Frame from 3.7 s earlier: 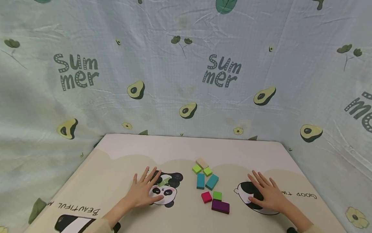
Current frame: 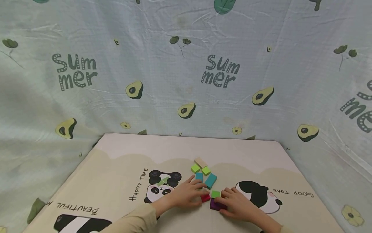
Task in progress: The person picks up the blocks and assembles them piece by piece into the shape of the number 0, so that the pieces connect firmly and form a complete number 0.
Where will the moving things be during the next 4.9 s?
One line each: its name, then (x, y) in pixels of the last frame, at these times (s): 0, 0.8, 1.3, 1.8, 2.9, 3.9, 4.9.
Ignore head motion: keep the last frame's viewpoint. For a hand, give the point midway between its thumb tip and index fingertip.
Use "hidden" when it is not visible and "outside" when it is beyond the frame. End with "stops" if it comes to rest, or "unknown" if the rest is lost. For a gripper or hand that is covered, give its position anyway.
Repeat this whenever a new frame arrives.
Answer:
purple rectangular block: (218, 205) (218, 205) (219, 206) (220, 210) (211, 212) stops
right hand: (214, 207) (214, 208) (216, 208) (216, 212) (207, 215) stops

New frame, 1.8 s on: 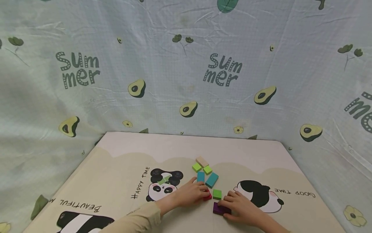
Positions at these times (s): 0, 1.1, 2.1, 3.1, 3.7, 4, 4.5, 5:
purple rectangular block: (221, 209) (212, 211) stops
red square block: (207, 195) (207, 196) (207, 196) (207, 196) (207, 196) (204, 196) (198, 198) (198, 201)
left hand: (204, 197) (204, 196) (204, 197) (206, 195) (205, 194) (203, 195) (199, 199) (199, 204)
right hand: (217, 210) (208, 214) stops

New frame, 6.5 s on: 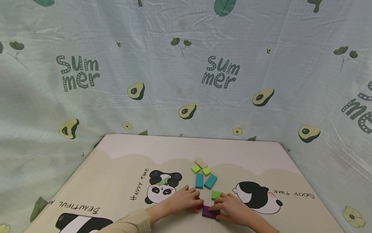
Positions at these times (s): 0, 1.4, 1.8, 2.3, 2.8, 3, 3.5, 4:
right hand: (209, 215) (209, 215) (210, 215) (209, 214) (214, 204) (214, 201) (212, 198) (212, 198)

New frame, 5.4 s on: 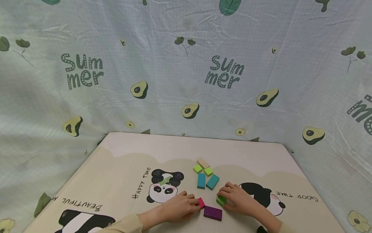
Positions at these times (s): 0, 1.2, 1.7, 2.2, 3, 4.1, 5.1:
green square block: (221, 201) (228, 210) stops
right hand: (217, 202) (223, 212) stops

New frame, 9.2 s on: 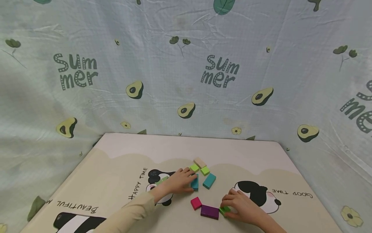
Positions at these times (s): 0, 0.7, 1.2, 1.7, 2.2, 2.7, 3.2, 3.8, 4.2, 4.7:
left hand: (193, 184) (192, 190) (194, 191) (193, 191) (193, 192) (192, 191) (191, 195) stops

